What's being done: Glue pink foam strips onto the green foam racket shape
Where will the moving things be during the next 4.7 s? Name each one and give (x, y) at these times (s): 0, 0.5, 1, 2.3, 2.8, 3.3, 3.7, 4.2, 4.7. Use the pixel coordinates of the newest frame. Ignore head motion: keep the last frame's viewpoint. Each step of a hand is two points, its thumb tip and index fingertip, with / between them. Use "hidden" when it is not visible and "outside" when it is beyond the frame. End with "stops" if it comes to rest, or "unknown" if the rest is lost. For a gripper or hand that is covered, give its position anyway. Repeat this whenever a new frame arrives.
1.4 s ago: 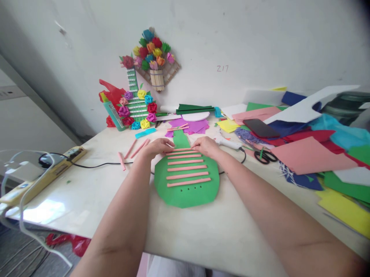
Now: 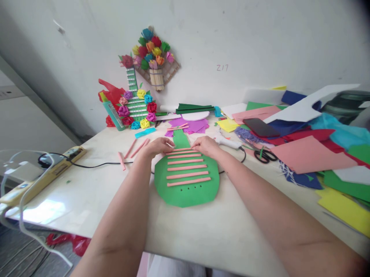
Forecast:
pink foam strip: (183, 149) (183, 149) (182, 146) (179, 138) (180, 134) (179, 135) (178, 136) (177, 138) (177, 139)
white hot glue gun: (228, 142) (228, 142) (228, 142) (224, 142) (220, 139) (223, 128) (206, 127) (195, 134) (193, 135)
left hand: (175, 151)/(174, 147) (176, 151)/(174, 148) (174, 149)/(173, 145) (172, 140)/(170, 140) (172, 140)/(172, 142) stops
right hand: (193, 148)/(191, 148) (194, 148)/(192, 148) (193, 146)/(191, 146) (225, 136)/(227, 133) (223, 145)/(224, 140) (223, 133)/(227, 132) (203, 138)/(206, 138) (193, 144)/(194, 141) (191, 145)/(192, 141)

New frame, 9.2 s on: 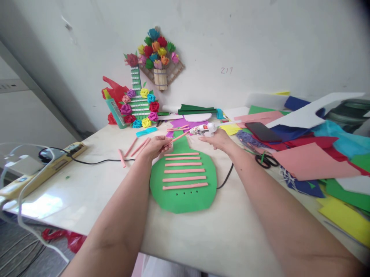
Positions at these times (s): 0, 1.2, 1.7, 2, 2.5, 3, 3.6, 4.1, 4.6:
pink foam strip: (180, 137) (180, 137) (178, 138) (177, 139) (179, 138) (179, 136) (181, 142) (181, 147) (181, 145)
white hot glue gun: (204, 129) (206, 128) (197, 133) (199, 132) (202, 130) (217, 124) (220, 138) (219, 140) (217, 141)
left hand: (172, 140)/(170, 145) (173, 140)/(170, 146) (174, 140)/(172, 145) (175, 140)/(172, 144) (173, 139)/(171, 145) (172, 140)/(170, 144) (172, 145)/(170, 147) (173, 148)/(170, 149) (171, 148)/(169, 150)
right hand: (199, 139)/(205, 139) (200, 138)/(207, 139) (192, 143)/(197, 141) unknown

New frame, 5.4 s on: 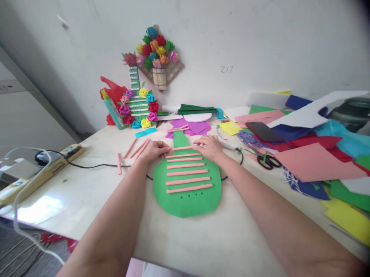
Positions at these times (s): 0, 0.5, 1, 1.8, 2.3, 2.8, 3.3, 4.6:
right hand: (194, 146)/(194, 144) (193, 147)/(194, 146) (198, 145)/(195, 144) (199, 147)/(195, 146) (199, 147)/(195, 146) (199, 147)/(195, 147) (199, 147)/(194, 147) (197, 150)/(192, 152)

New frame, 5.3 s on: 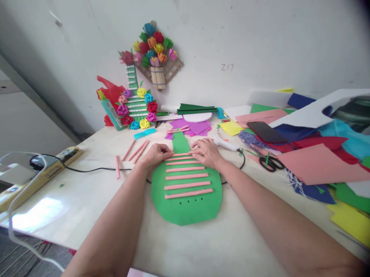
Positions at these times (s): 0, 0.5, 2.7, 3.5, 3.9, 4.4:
left hand: (173, 155)/(170, 156) (174, 152)/(169, 157) (166, 143)/(167, 137) unknown
right hand: (193, 154)/(189, 155) (193, 154)/(188, 154) (199, 145)/(193, 150) (196, 151)/(191, 146) (191, 153)/(187, 155) (190, 153)/(187, 155)

